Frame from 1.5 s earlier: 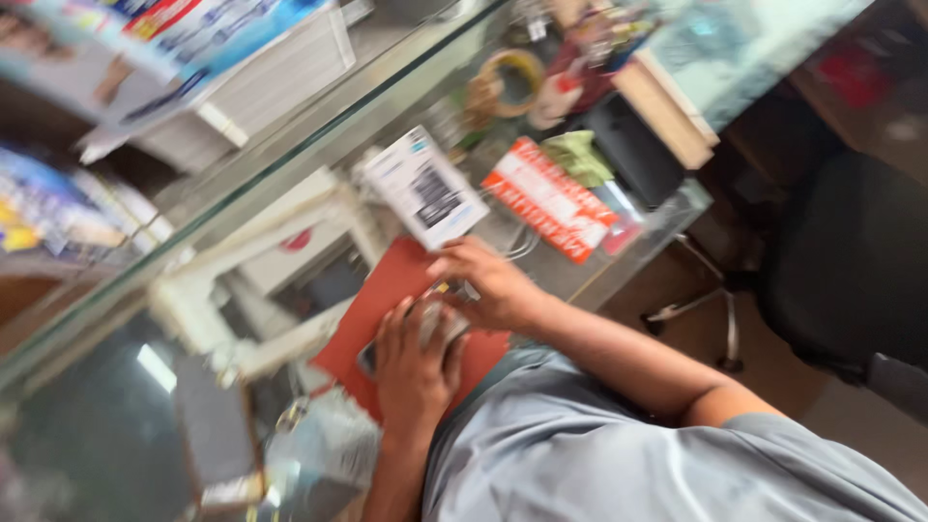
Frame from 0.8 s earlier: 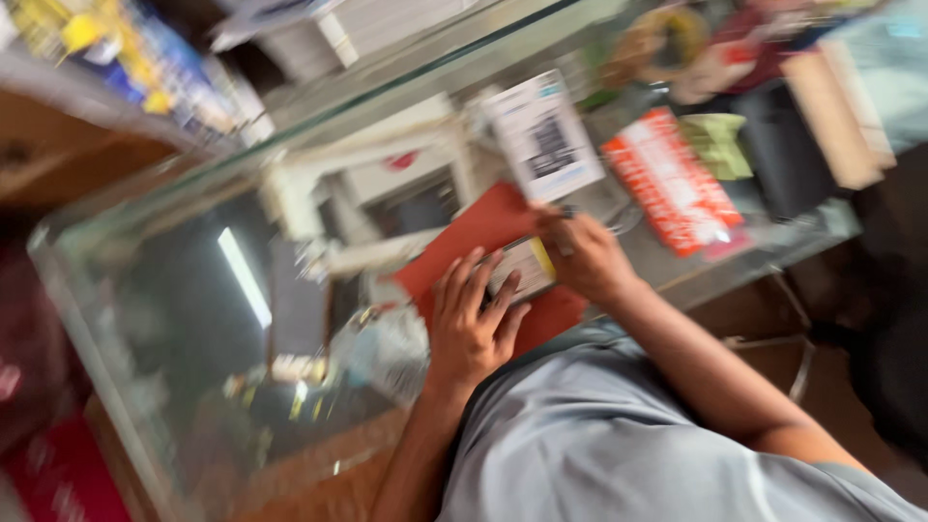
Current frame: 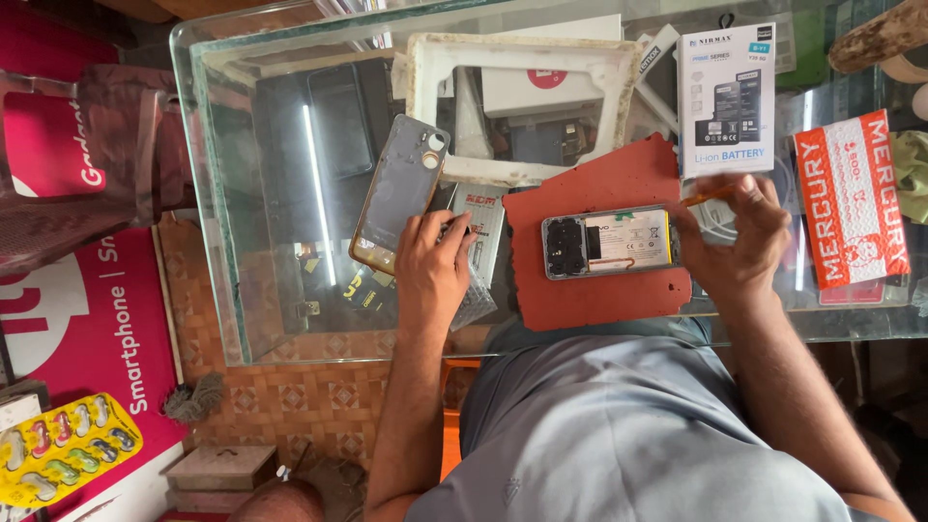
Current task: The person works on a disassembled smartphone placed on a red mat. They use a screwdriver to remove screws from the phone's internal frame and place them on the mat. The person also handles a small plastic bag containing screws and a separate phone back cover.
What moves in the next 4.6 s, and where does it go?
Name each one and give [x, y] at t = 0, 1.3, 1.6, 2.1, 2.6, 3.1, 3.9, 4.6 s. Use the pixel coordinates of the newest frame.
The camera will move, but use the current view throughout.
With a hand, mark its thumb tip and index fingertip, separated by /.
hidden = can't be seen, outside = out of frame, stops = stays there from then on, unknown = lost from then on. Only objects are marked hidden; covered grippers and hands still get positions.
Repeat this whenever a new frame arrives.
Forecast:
orange precision screwdriver: [710, 194] [714, 192] [695, 220] [625, 289] [613, 290] [585, 270] [556, 237] [560, 227]
left hand: [474, 236]/[467, 213] [474, 239]/[467, 233] [516, 266]/[503, 251] [569, 287]/[542, 260] [570, 282]/[541, 257] [560, 271]/[529, 249] [531, 250]/[516, 223] [464, 230]/[460, 216]
right hand: [690, 205]/[742, 191] [693, 195]/[742, 184] [671, 226]/[734, 222] [605, 294]/[620, 282] [598, 292]/[645, 287] [587, 277]/[584, 263] [574, 242]/[562, 225] [551, 242]/[564, 216]

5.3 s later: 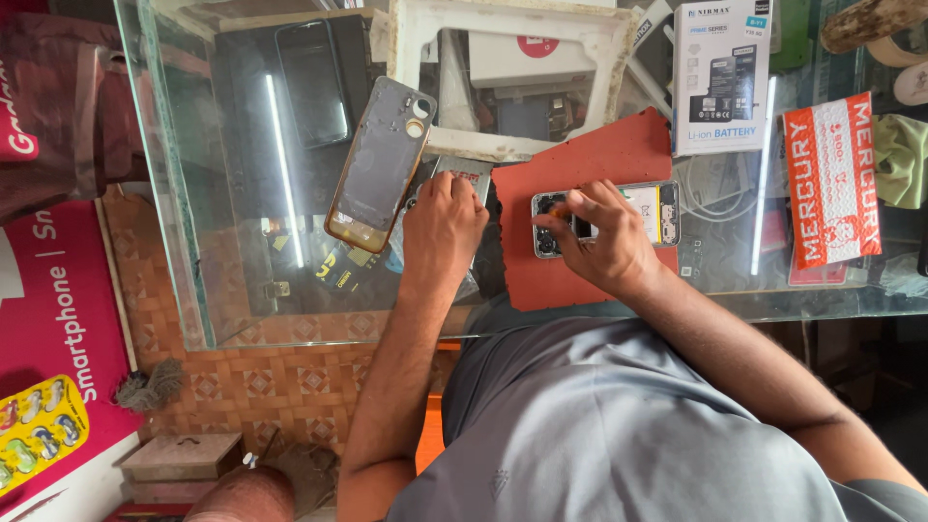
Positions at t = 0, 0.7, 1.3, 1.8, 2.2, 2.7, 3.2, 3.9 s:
orange precision screwdriver: [563, 209] [555, 212] [617, 237] [599, 240] [590, 219] [589, 223] [596, 216] [578, 209]
left hand: [472, 196]/[463, 194] [525, 239]/[514, 223] [560, 249]/[530, 225] [558, 244]/[523, 226] [565, 234]/[548, 205] [561, 238]/[548, 211] [463, 205]/[463, 191] [500, 211]/[494, 209]
right hand: [543, 216]/[568, 187] [547, 217]/[569, 188] [594, 248]/[665, 222] [589, 250]/[629, 227] [599, 227]/[621, 206] [599, 231]/[605, 206] [570, 228]/[615, 196] [578, 226]/[598, 199]

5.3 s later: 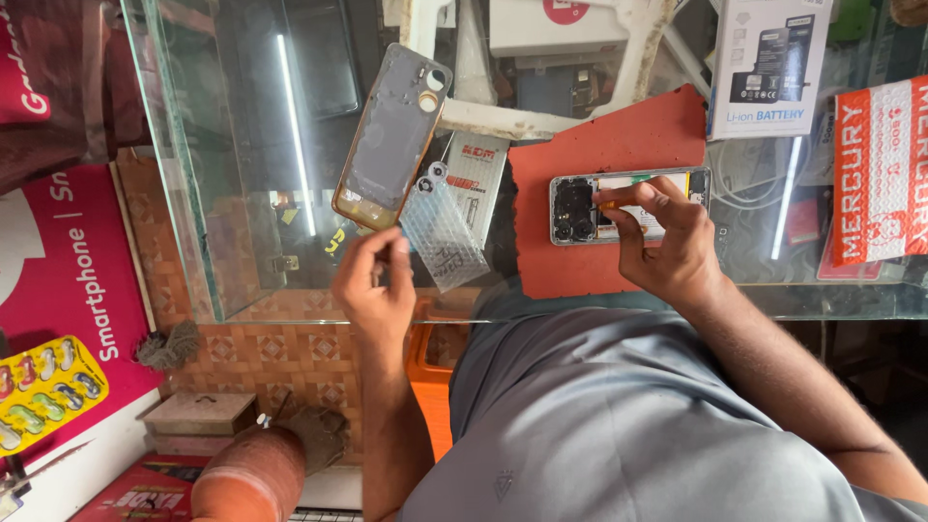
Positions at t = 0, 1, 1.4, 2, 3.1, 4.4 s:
orange precision screwdriver: [624, 204] [616, 212] [724, 199] [720, 328] [738, 338] [739, 239]
left hand: [399, 238]/[395, 228] [501, 330]/[504, 320] [505, 323]/[503, 316] [614, 288]/[608, 272] [657, 300]/[618, 293] [676, 241]/[701, 218]
right hand: [617, 212]/[616, 192] [612, 213]/[639, 194] [696, 200]/[782, 199] [693, 319]/[756, 320] [702, 328]/[772, 339] [726, 245]/[794, 238]

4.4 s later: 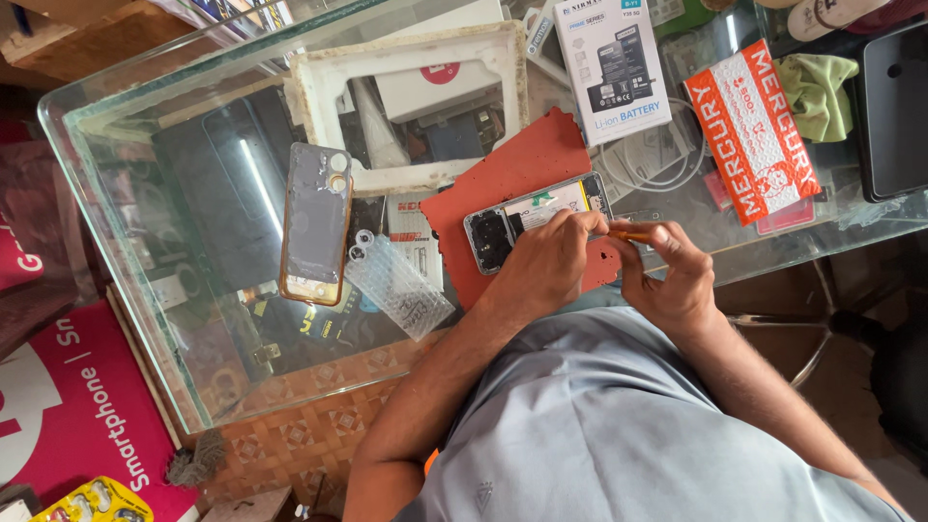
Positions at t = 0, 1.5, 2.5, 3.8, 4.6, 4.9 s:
orange precision screwdriver: [629, 233] [623, 236] [629, 232] [567, 318] [522, 330] [492, 270]
left hand: [583, 247]/[592, 224] [425, 299]/[417, 291] [448, 294]/[441, 289] [514, 308]/[479, 306] [508, 311]/[484, 314] [476, 284]/[451, 270]
right hand: [627, 239]/[664, 224] [602, 232]/[642, 229] [611, 235]/[656, 227] [546, 326]/[585, 306] [533, 321]/[510, 333] [506, 274]/[487, 262]

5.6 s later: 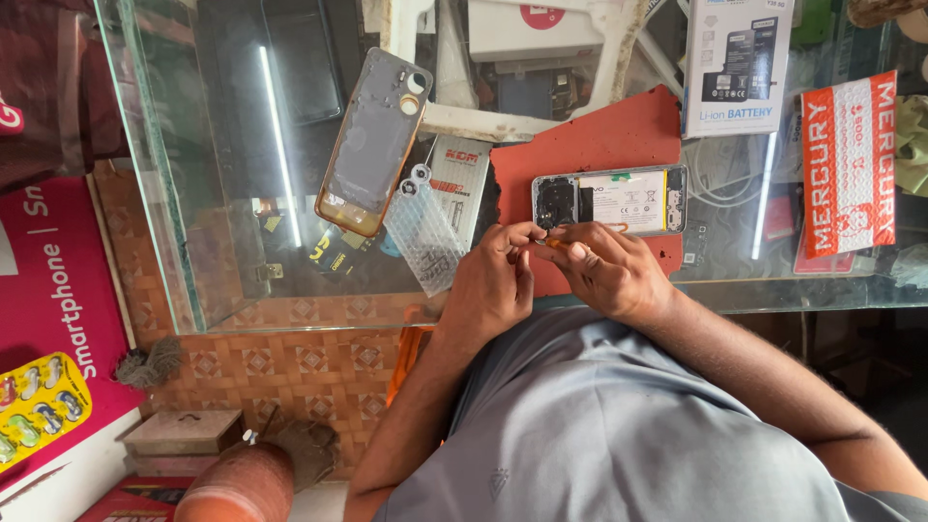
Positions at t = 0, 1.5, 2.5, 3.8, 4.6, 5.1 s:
red mat: [589, 197] [594, 199] [603, 204] [603, 206] stops
left hand: [527, 255]/[520, 231] [514, 234]/[497, 201] [506, 202]/[521, 189] [527, 219]/[507, 200] [521, 223]/[510, 199] [513, 217]/[523, 197]
right hand: [552, 248]/[571, 235] [566, 251]/[572, 251] [573, 255]/[583, 260] [575, 249]/[576, 249] [576, 250]/[579, 254] [575, 250]/[571, 251]

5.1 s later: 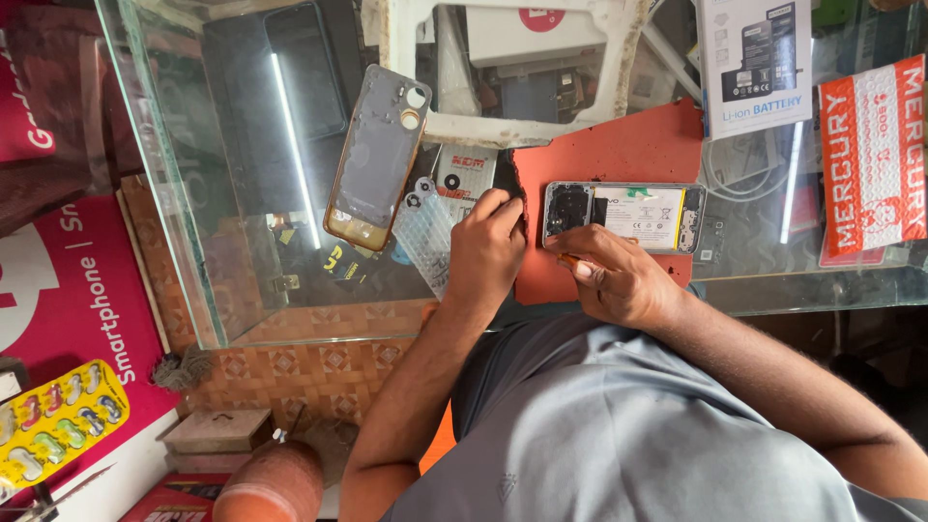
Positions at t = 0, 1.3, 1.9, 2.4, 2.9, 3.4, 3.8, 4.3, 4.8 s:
orange precision screwdriver: [570, 262] [747, 244] [743, 277] [749, 249] [719, 223] [715, 224] [707, 214] [705, 214] [733, 208]
opened smartphone with exposed battery: [624, 218] [624, 218] [624, 218] [624, 218] [624, 218] [624, 218] [624, 218] [600, 223] [608, 225]
left hand: [513, 221]/[522, 200] [619, 261]/[602, 235] [652, 268]/[623, 254] [674, 250]/[643, 234] [658, 224]/[679, 178] [654, 222]/[669, 189] [647, 221]/[653, 179] [642, 269]/[639, 219] [502, 200]/[500, 192]
right hand: [574, 253]/[568, 256] [718, 251]/[819, 225] [714, 273]/[812, 292] [730, 253]/[813, 261] [706, 227]/[764, 225] [702, 226]/[751, 232] [689, 229]/[743, 216] [680, 225]/[741, 215] [699, 201]/[773, 196]

